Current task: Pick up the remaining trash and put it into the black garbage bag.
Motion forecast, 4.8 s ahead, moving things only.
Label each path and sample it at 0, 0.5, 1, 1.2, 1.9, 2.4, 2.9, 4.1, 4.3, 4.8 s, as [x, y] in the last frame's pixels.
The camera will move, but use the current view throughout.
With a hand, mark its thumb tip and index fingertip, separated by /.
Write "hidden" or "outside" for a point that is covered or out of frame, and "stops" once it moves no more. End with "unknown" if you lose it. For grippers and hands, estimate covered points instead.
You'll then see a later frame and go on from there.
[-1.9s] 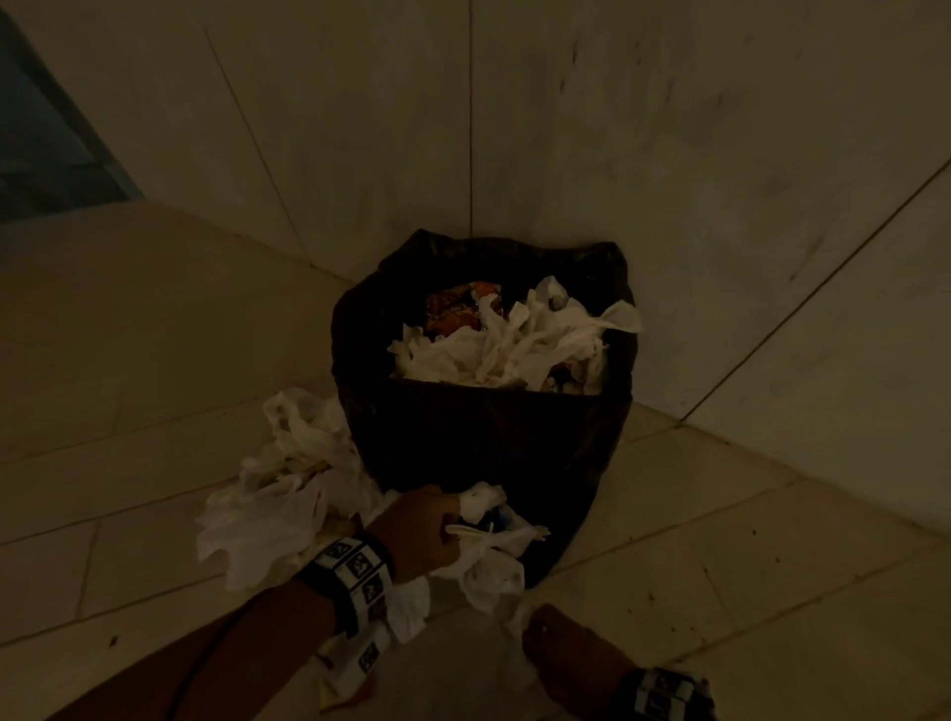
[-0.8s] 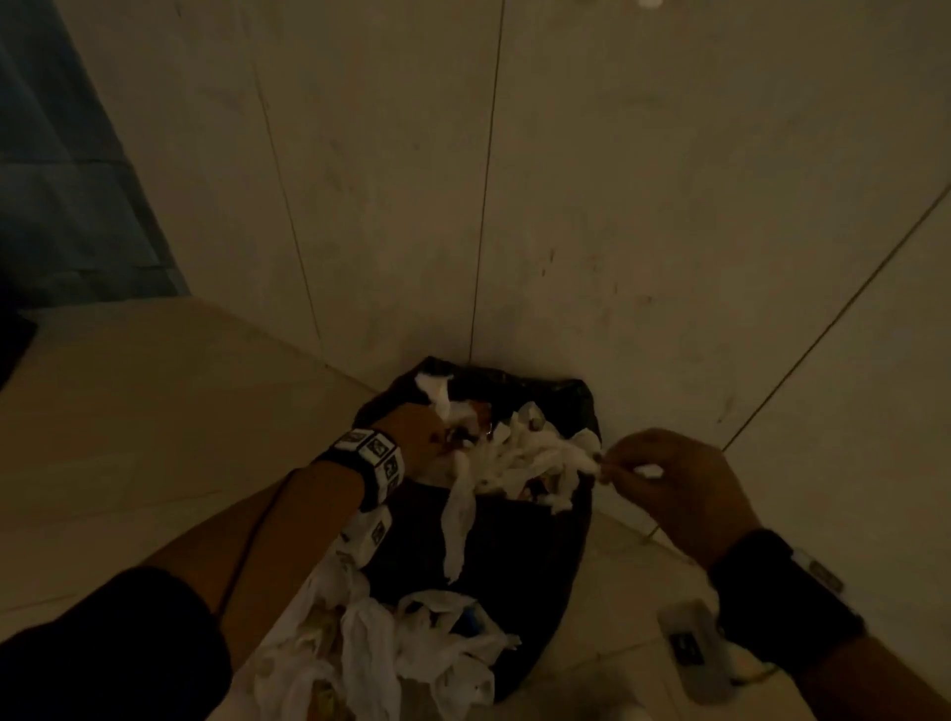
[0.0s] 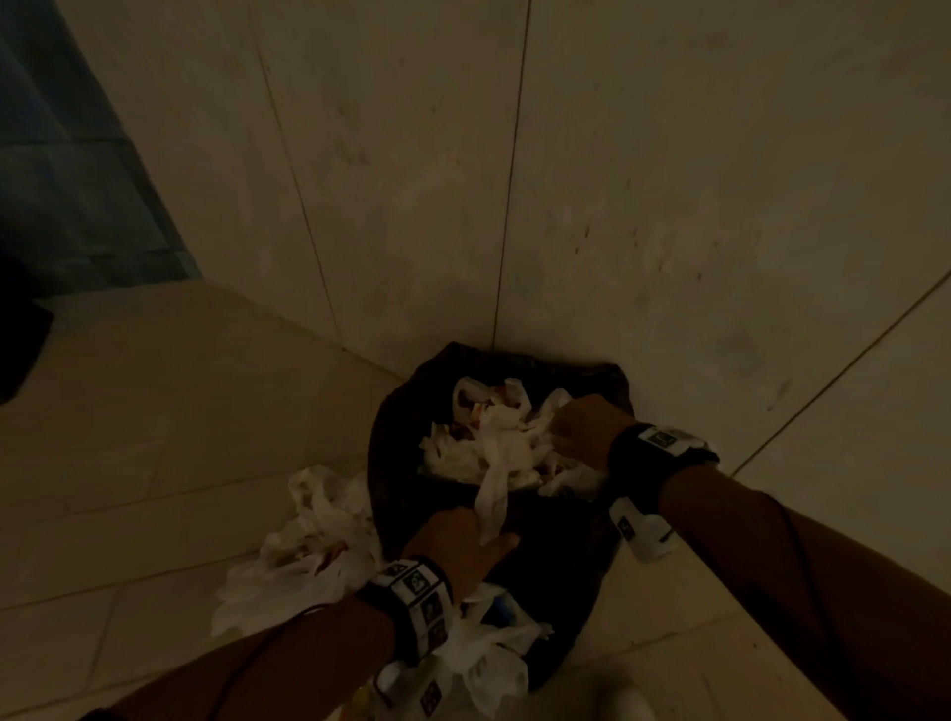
crumpled white tissue: [493, 443] [510, 410] [494, 410] [494, 410] [494, 410] [494, 410] hidden hidden hidden hidden
white tissue wad: [487, 647] [487, 647] [450, 638] [446, 653] [464, 654] [487, 495] [511, 431] [482, 445] stops
ragged white tissue: hidden hidden hidden hidden hidden [497, 642] [528, 545] [526, 498] [522, 478] [571, 466]
left hand: [516, 539]/[481, 555] [510, 416]/[494, 421] [433, 639]/[441, 595] [410, 681]/[436, 629] [417, 678]/[414, 668] [462, 492]/[461, 488] [502, 455]/[491, 458] [554, 559]/[540, 551] [536, 516]/[542, 531] [551, 481]/[528, 490]
right hand: [555, 439]/[572, 447] [550, 556]/[542, 555] [498, 697]/[460, 631] [478, 677]/[480, 631] [488, 620]/[484, 573] [517, 618]/[515, 582] [552, 520]/[544, 520] [550, 481]/[548, 478] [550, 479]/[552, 479] [537, 647]/[522, 623]

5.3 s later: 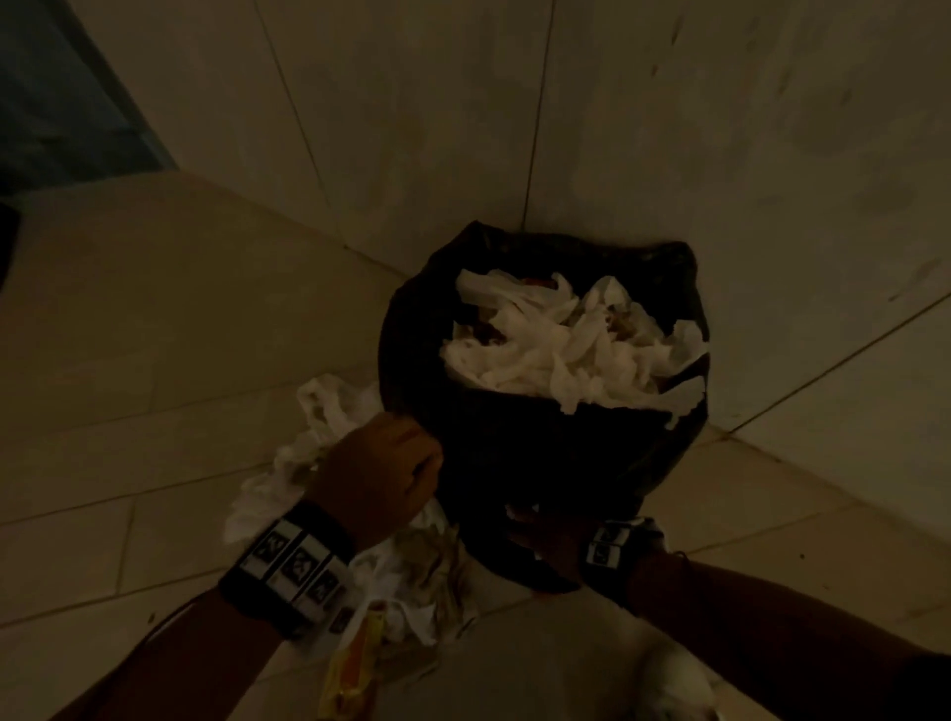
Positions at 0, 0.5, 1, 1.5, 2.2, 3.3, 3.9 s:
small blue and white scrap: [520, 516] [527, 526] [564, 626] hidden hidden hidden hidden
crumpled brown paper: [431, 565] [430, 570] [423, 576] [422, 578] [500, 385] [500, 333] [500, 333]
white tissue with yellow-orange wrapper: hidden hidden hidden hidden [342, 667] [342, 667] [328, 626]
left hand: [435, 459]/[429, 465] [441, 651]/[470, 594] [421, 629]/[444, 585] [438, 630]/[443, 601] [500, 426]/[494, 403] [412, 466]/[402, 466] [395, 683]/[368, 601]
right hand: [533, 550]/[515, 516] [538, 535]/[522, 528] [557, 642]/[556, 588] [564, 595]/[553, 569] [562, 630]/[565, 615] [591, 360]/[598, 344] [442, 554]/[442, 542]

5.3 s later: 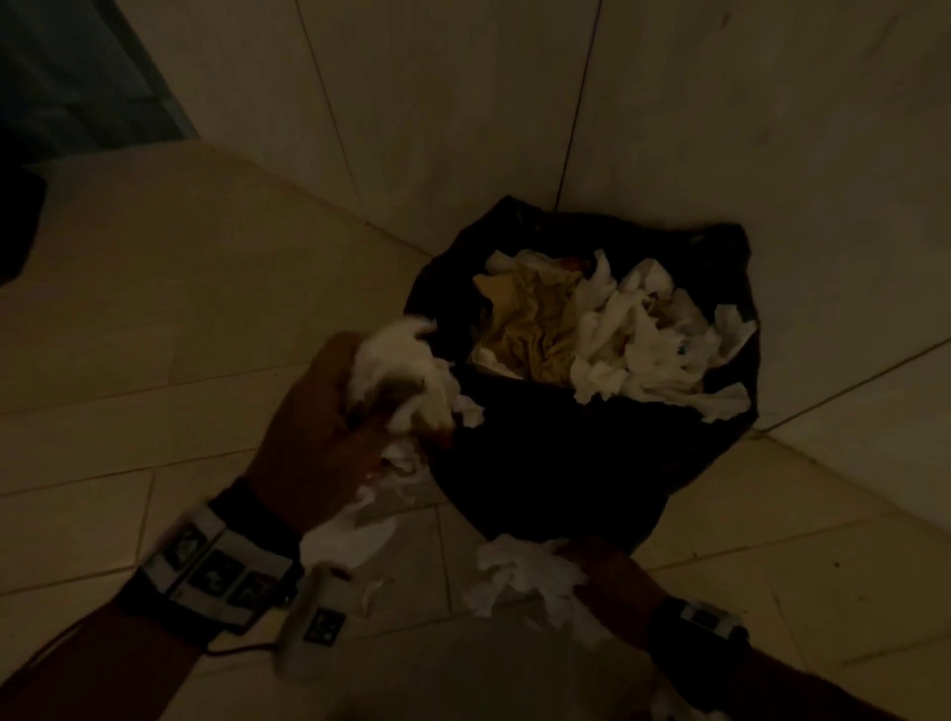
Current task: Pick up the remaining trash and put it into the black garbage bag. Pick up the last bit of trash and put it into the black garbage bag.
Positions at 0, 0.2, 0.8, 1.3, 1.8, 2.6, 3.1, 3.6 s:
white tissue with yellow-orange wrapper: [407, 384] [492, 265] [535, 307] [508, 294] [508, 294] [508, 294] [508, 294] hidden
crumpled white tissue sheet: [532, 580] [561, 573] [719, 316] [584, 338] [585, 333] [585, 333] [585, 333] hidden
large white tissue: [345, 538] [345, 538] [345, 538] [345, 538] [345, 538] hidden hidden [588, 226]
small white paper scrap: hidden hidden [550, 568] [550, 568] [550, 568] hidden hidden [597, 398]
left hand: [418, 395]/[411, 360] [473, 278]/[472, 231] [533, 354]/[522, 357] [465, 352]/[471, 350] [386, 611]/[390, 529] unknown
right hand: [560, 579]/[542, 544] [583, 567]/[563, 530] [784, 293]/[809, 213] [632, 375]/[636, 372] [640, 364]/[653, 310] unknown

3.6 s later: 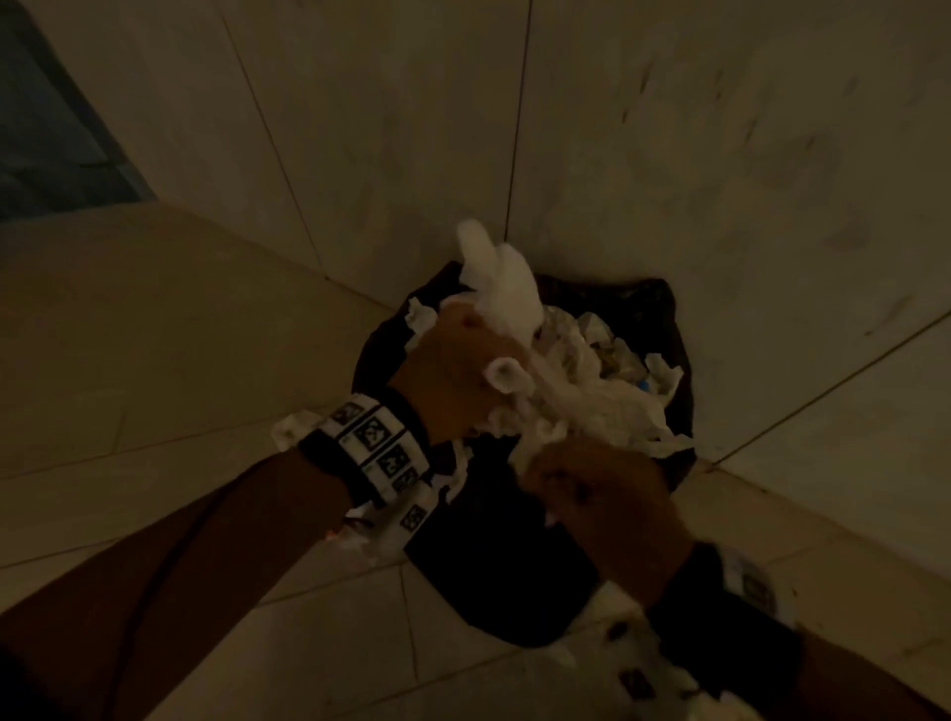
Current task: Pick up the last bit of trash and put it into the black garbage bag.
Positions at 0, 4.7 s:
large white tissue: [502, 305] [517, 318]
left hand: [516, 392]/[519, 381] [261, 586]/[265, 553]
right hand: [536, 488]/[527, 486] [339, 570]/[348, 543]

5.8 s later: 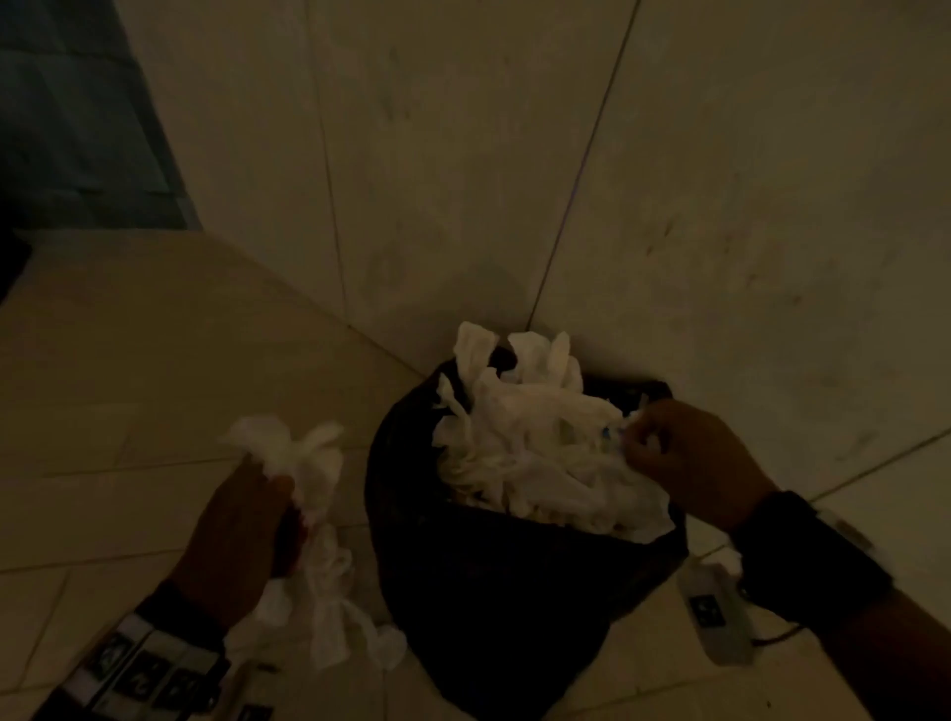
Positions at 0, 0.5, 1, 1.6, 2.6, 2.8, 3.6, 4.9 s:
white tissue with blue bit: [572, 431] [616, 473] [615, 505] hidden hidden hidden hidden hidden
white tissue clump: [297, 464] [551, 436] [542, 423] [557, 399] [557, 399] [557, 399] [557, 399] [540, 409]
twisted white tissue strip: [336, 602] [336, 602] [336, 602] [336, 602] [312, 688] [341, 686] [660, 374] hidden
left hand: [299, 471]/[307, 501] [509, 469]/[507, 457] [537, 499]/[509, 518] [347, 575]/[337, 521] [225, 623]/[226, 585] [195, 606]/[221, 562] [439, 405]/[439, 399] [518, 502]/[525, 469]
right hand: [621, 443]/[638, 454] [601, 513]/[608, 523] [642, 483]/[630, 475] [509, 558]/[506, 572] [332, 720]/[333, 703] outside/[366, 666] [711, 358]/[688, 353] [571, 508]/[553, 402]

